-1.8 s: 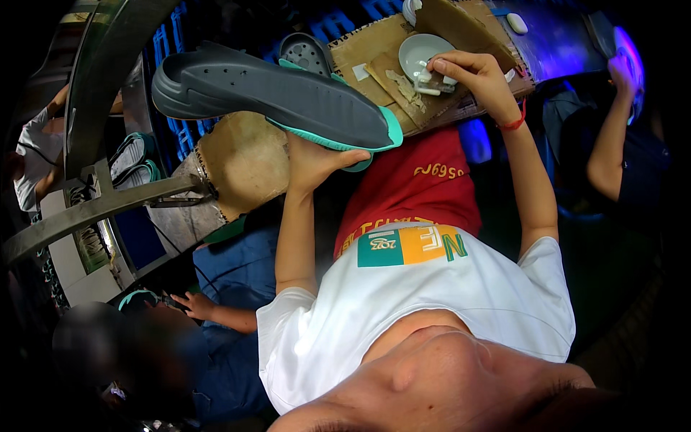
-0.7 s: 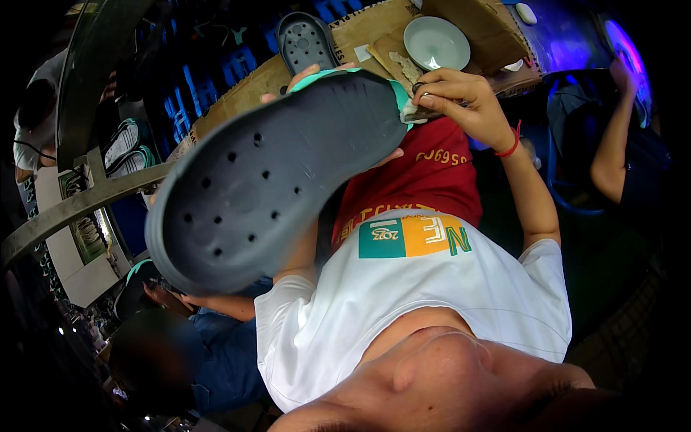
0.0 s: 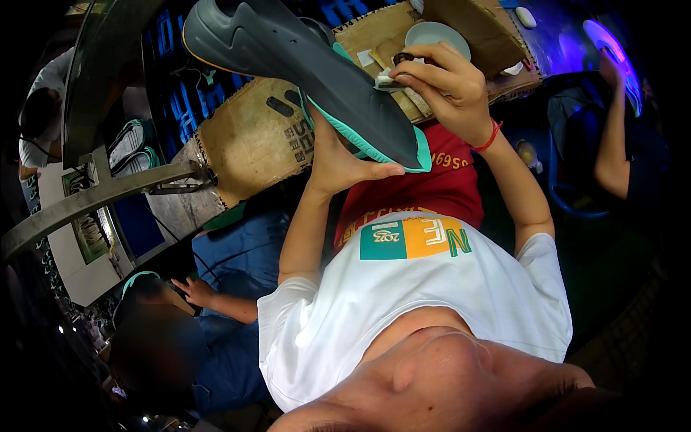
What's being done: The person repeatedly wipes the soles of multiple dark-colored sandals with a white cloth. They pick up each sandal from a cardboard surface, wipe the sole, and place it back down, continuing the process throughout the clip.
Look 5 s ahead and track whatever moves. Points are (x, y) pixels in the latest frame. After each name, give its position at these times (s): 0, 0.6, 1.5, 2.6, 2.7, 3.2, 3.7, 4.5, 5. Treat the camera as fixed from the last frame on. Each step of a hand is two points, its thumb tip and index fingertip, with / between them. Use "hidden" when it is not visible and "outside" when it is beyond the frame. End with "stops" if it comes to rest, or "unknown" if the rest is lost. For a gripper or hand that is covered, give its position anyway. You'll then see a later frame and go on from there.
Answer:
dark gray sandal sole with teal heel: (313, 81) (339, 83) hidden hidden hidden hidden hidden hidden hidden
dark gray sandal sole with teal heel: (318, 32) (318, 32) (318, 32) (307, 92) (312, 94) (303, 74) (301, 77) (281, 116) (343, 183)
small white wiping cloth: (387, 80) (373, 55) (488, 71) (425, 48) (423, 48) (427, 60) (413, 97) (412, 105) (401, 124)
left hand: (400, 173)/(342, 82) (403, 190)/(349, 77) unknown
right hand: (409, 80)/(401, 70) (395, 55)/(390, 44) (516, 74)/(507, 68) (426, 49)/(425, 42) (425, 49)/(423, 42) (432, 52)/(430, 47) (428, 93)/(423, 85) (428, 103)/(421, 98) (419, 116)/(412, 113)

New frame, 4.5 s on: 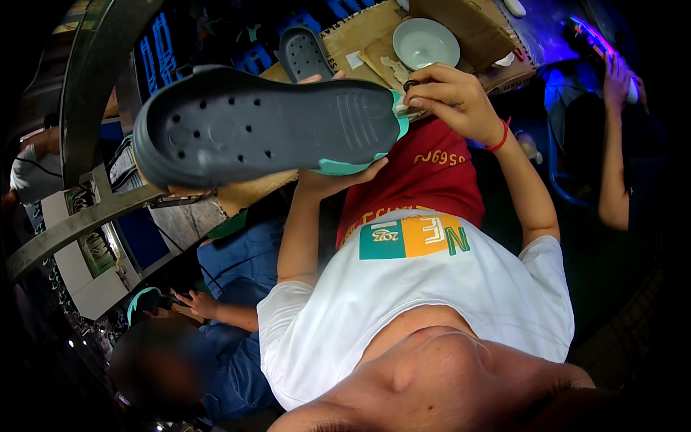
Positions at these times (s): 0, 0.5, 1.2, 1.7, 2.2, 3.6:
dark gray sandal sole with teal heel: (270, 127) (335, 190) (341, 178) (341, 152) hidden hidden
small white wiping cloth: (403, 106) (392, 126) (386, 152) (399, 141) (434, 100) (429, 115)
left hand: (387, 160)/(351, 88) (301, 133)/(334, 100) (318, 123)/(334, 93) (359, 97)/(330, 72) unknown
right hand: (419, 103)/(412, 98) (410, 116)/(403, 114) (405, 142)/(399, 138) (427, 126)/(420, 123) (460, 93)/(448, 96) (447, 107)/(438, 107)

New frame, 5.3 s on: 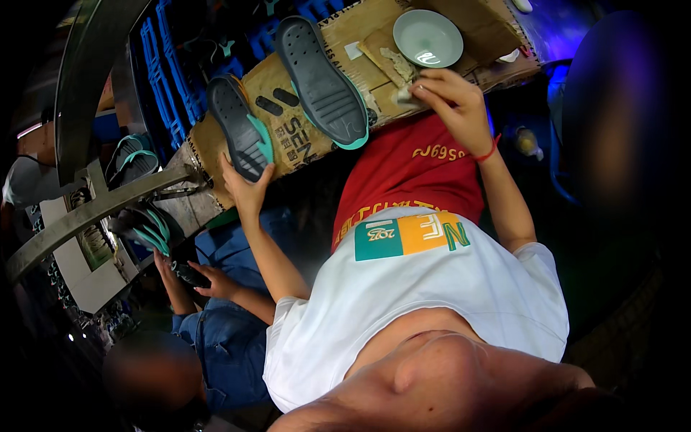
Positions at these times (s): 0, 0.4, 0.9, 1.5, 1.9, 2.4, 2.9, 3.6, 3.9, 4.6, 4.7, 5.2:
dark gray sandal sole with teal heel: (240, 127) (238, 138) (255, 108) (268, 81) (261, 86) (281, 187) (298, 76) (322, 79) (330, 80) hidden hidden hidden
small white wiping cloth: (406, 94) (413, 40) (421, 50) (394, 92) (387, 95) (399, 107) (377, 77) (359, 52) (356, 51) (468, 77) (468, 84) (418, 91)
left hand: (268, 163)/(223, 154) (228, 173)/(242, 147) (295, 148)/(282, 93) (376, 156)/(331, 75) (375, 158)/(327, 73) (381, 147)/(349, 82) (381, 159)/(311, 74) unknown
right hand: (423, 90)/(419, 83) (416, 38)/(412, 32) (421, 39)/(419, 33) (413, 91)/(406, 84) (413, 101)/(402, 95) (417, 99)/(409, 96) (402, 77)/(392, 68) (384, 52)/(376, 41) (380, 53)/(371, 43) (497, 74)/(486, 69) (487, 82)/(478, 78) (440, 86)/(432, 83)

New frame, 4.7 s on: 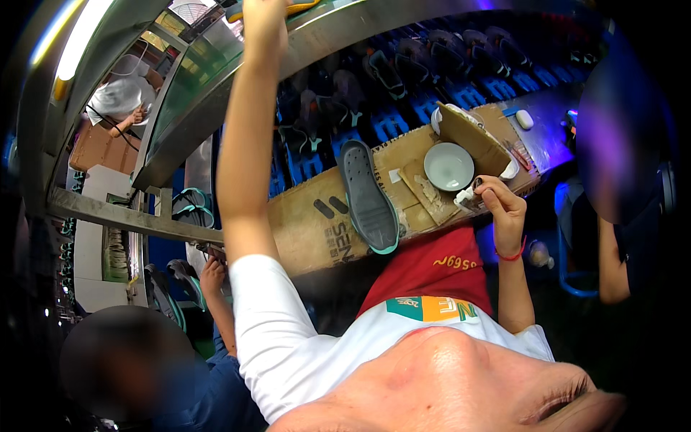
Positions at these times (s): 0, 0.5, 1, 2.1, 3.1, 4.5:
dark gray sandal sole with teal heel: (368, 197) (368, 197) (339, 206) (340, 195) (353, 257) (208, 55)
small white wiping cloth: (465, 198) (433, 209) (430, 165) (414, 202) (409, 232) (438, 219)
left hand: outside (370, 240)/(340, 217) (311, 221)/(340, 202) (388, 245)/(374, 205) (353, 216)/(370, 196) (282, 60)/(264, 35)
right hand: (479, 193)/(473, 192) (448, 204)/(443, 202) (434, 166)/(432, 162) (429, 203)/(424, 197) (422, 224)/(417, 223) (455, 211)/(448, 215)

